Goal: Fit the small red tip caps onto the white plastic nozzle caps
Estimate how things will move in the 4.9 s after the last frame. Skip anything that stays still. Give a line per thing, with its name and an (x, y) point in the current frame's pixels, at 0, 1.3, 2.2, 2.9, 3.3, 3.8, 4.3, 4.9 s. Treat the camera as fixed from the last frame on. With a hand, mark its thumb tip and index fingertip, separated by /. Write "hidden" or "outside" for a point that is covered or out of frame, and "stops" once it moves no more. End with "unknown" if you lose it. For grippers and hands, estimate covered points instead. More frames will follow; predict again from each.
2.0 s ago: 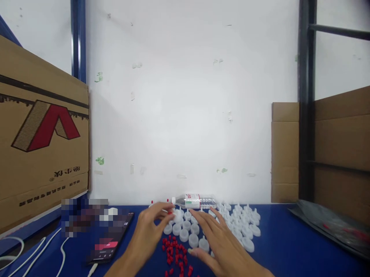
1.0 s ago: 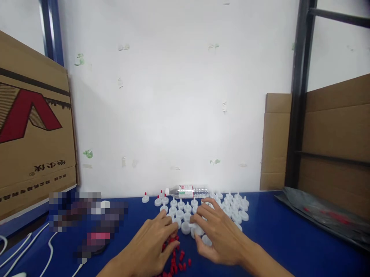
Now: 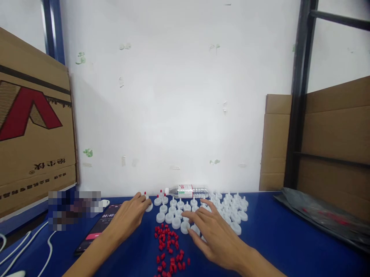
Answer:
white plastic nozzle cap: (149, 206) (152, 215) stops
white plastic nozzle cap: (145, 198) (145, 199) (177, 215) (186, 233) (196, 215) (187, 233) (138, 201) (147, 212)
small red tip cap: (145, 193) hidden (168, 211) hidden hidden hidden hidden hidden
left hand: (142, 205)/(150, 209) (131, 217)/(150, 196) (171, 208)/(169, 215) (178, 222)/(177, 240) (172, 233)/(165, 243) (181, 236)/(182, 238) (131, 202)/(134, 205) (142, 211)/(149, 204)
right hand: (192, 230)/(182, 219) (192, 233)/(185, 236) (181, 244)/(180, 206) (185, 237)/(179, 228) (194, 216)/(190, 209) (187, 237)/(178, 218) (201, 223)/(188, 211) (202, 230)/(184, 224)

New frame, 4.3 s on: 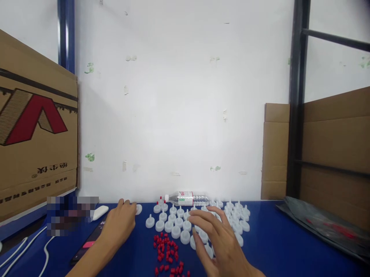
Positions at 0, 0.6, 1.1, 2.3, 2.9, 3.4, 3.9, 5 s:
white plastic nozzle cap: (138, 209) (147, 220) hidden (146, 220) stops
white plastic nozzle cap: (157, 209) (157, 209) (157, 209) (203, 222) (194, 247) hidden hidden hidden
white plastic nozzle cap: (161, 202) (161, 202) (161, 202) (161, 202) (161, 202) (161, 202) (162, 201) (189, 237)
small red tip cap: (161, 198) (161, 198) (161, 198) (161, 198) (161, 198) (161, 198) (162, 197) (181, 231)
left hand: (130, 209)/(133, 213) (141, 219)/(148, 211) (149, 203)/(155, 199) (167, 220)/(158, 243) (184, 257)/(186, 249) (146, 207)/(155, 208) (163, 195)/(162, 189) (183, 231)/(185, 237)
right hand: (202, 233)/(189, 220) (202, 240)/(185, 233) (202, 237)/(184, 231) (196, 225)/(196, 222) (185, 261)/(181, 221) (195, 237)/(185, 212) (198, 229)/(185, 210) (188, 246)/(180, 221)

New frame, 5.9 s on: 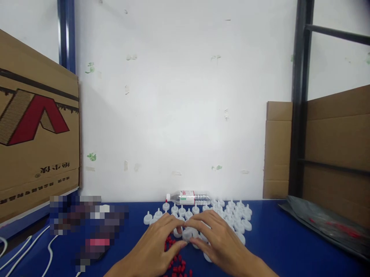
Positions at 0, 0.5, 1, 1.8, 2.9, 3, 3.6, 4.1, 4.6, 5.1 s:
white plastic nozzle cap: (188, 233) (168, 219) (153, 208) (153, 208) (153, 208) (153, 208) (153, 208) (153, 208) (153, 208) hidden
white plastic nozzle cap: (166, 206) (166, 206) (166, 206) (192, 230) (190, 226) (190, 227) (176, 220) (143, 212) hidden hidden
small red tip cap: (166, 201) (166, 201) (166, 200) (189, 222) hidden hidden hidden hidden hidden hidden
bunch of white nozzle caps: (213, 219) (213, 219) (213, 219) (213, 219) (213, 219) (213, 219) (213, 219) (213, 219) (206, 225) (203, 223)
left hand: (184, 241)/(188, 232) (157, 196)/(159, 200) (167, 197)/(166, 191) (187, 227)/(189, 231) (165, 231)/(165, 234) (167, 234)/(169, 232) (164, 219)/(173, 222) (135, 213)/(144, 212) (148, 206)/(151, 203) (156, 207)/(154, 199)
right hand: (193, 236)/(186, 225) (199, 224)/(187, 218) (198, 229)/(190, 230) (196, 231)/(186, 226) (198, 231)/(186, 224) (197, 231)/(184, 223) (193, 246)/(180, 216) (196, 236)/(181, 222) (225, 194)/(222, 192) (236, 196)/(231, 199)

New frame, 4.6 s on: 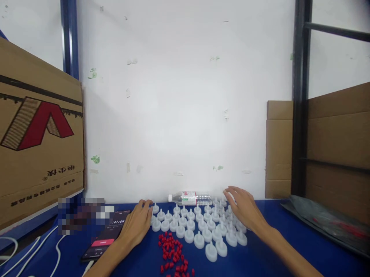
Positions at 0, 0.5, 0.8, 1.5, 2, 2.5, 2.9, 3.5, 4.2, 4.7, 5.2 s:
left hand: (151, 207)/(153, 204) (158, 208)/(156, 200) (160, 211)/(158, 202) (158, 207)/(158, 200) (154, 204)/(159, 202) (163, 206)/(157, 226) (163, 208)/(160, 226) (157, 210)/(159, 220) (163, 205)/(157, 218) (167, 207)/(165, 207) (175, 212)/(166, 208)
right hand: (226, 194)/(224, 192) (238, 196)/(233, 199) (234, 196)/(228, 200) (233, 195)/(226, 198) (231, 187)/(228, 202) (222, 194)/(224, 218) (224, 247)/(216, 261) (228, 192)/(242, 199) (228, 196)/(240, 202) (219, 200)/(233, 212) (220, 199)/(224, 210)

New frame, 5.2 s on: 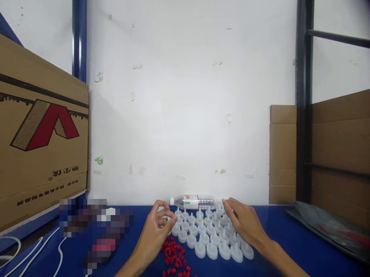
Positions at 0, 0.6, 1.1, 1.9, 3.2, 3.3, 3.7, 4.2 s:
left hand: (179, 216)/(169, 211) (181, 221)/(169, 213) (176, 214)/(175, 211) (182, 223)/(179, 214) (182, 224)/(182, 227) (181, 224)/(182, 228) (179, 226)/(183, 230) (171, 222)/(175, 228)
right hand: (225, 204)/(228, 216) (224, 205)/(227, 217) (223, 205)/(227, 218) (224, 205)/(229, 220) (223, 207)/(228, 221) (222, 208)/(228, 222) (220, 209)/(226, 223) (220, 211)/(228, 225)

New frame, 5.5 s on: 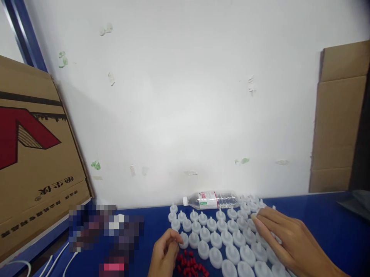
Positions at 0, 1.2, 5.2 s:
left hand: (182, 232)/(182, 244) (175, 231)/(177, 238) (161, 226)/(159, 211)
right hand: (256, 223)/(259, 234) (257, 241)/(271, 269) unknown

